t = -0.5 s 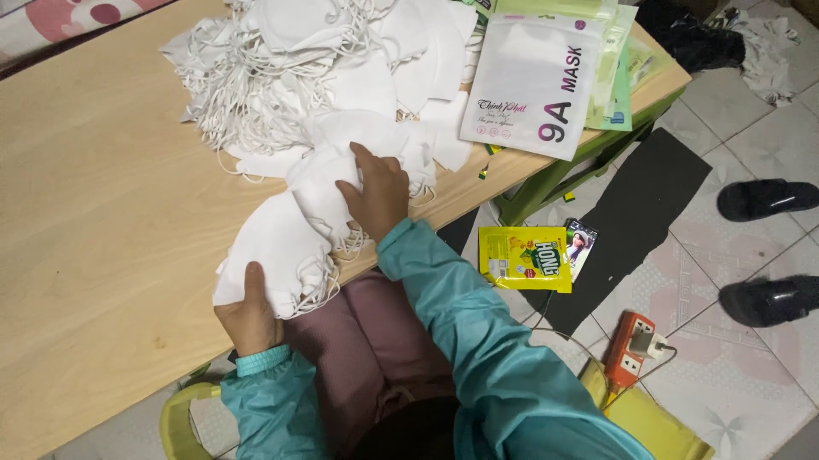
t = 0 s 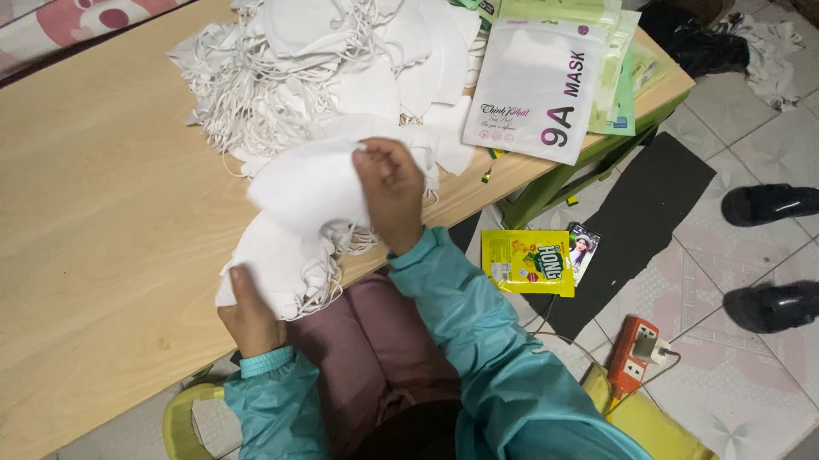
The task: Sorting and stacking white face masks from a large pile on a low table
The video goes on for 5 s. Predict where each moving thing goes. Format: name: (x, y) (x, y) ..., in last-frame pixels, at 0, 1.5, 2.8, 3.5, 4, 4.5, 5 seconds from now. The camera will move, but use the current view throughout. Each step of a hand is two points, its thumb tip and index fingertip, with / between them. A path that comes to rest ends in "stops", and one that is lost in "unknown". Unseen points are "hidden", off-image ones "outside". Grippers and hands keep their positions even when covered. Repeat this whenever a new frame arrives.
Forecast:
stack of white face masks: (280, 266) (277, 268) (246, 266) (246, 285) (261, 275) (275, 267) (276, 266)
white folded face mask: (311, 187) (273, 259) hidden hidden hidden hidden hidden
left hand: (234, 270)/(237, 264) (241, 270)/(238, 262) (162, 322)/(183, 274) (272, 312)/(220, 278) (243, 280)/(231, 263) (250, 270)/(252, 255) (247, 270)/(253, 254)
right hand: (360, 154)/(364, 143) (363, 154)/(365, 149) (285, 292)/(280, 237) (298, 277)/(279, 256) (293, 258)/(296, 200) (319, 251)/(309, 239) (320, 266)/(314, 222)

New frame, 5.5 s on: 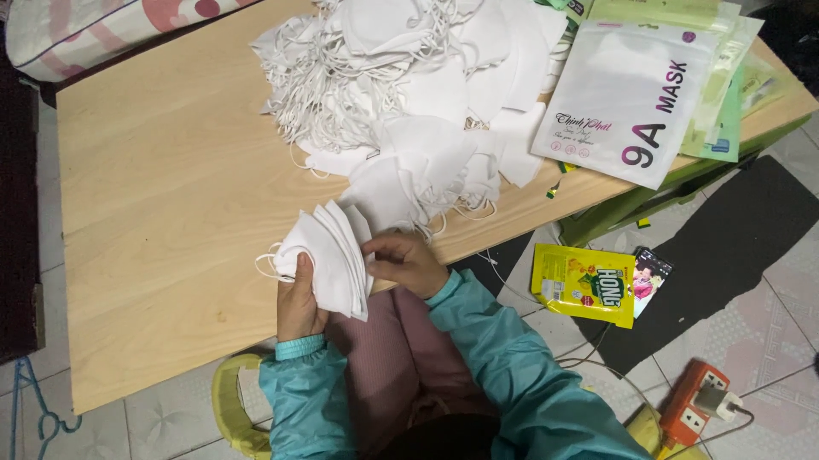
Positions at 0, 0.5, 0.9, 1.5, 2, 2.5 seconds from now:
left hand: (299, 259)/(307, 242) (298, 259)/(308, 242) (303, 259)/(313, 244) (299, 257)/(310, 243) (317, 256)/(325, 243) (311, 260)/(319, 242)
right hand: (371, 268)/(363, 248) (365, 264)/(361, 214) (372, 253)/(364, 225) (368, 261)/(359, 233) (375, 243)/(366, 232) (371, 245)/(359, 234)

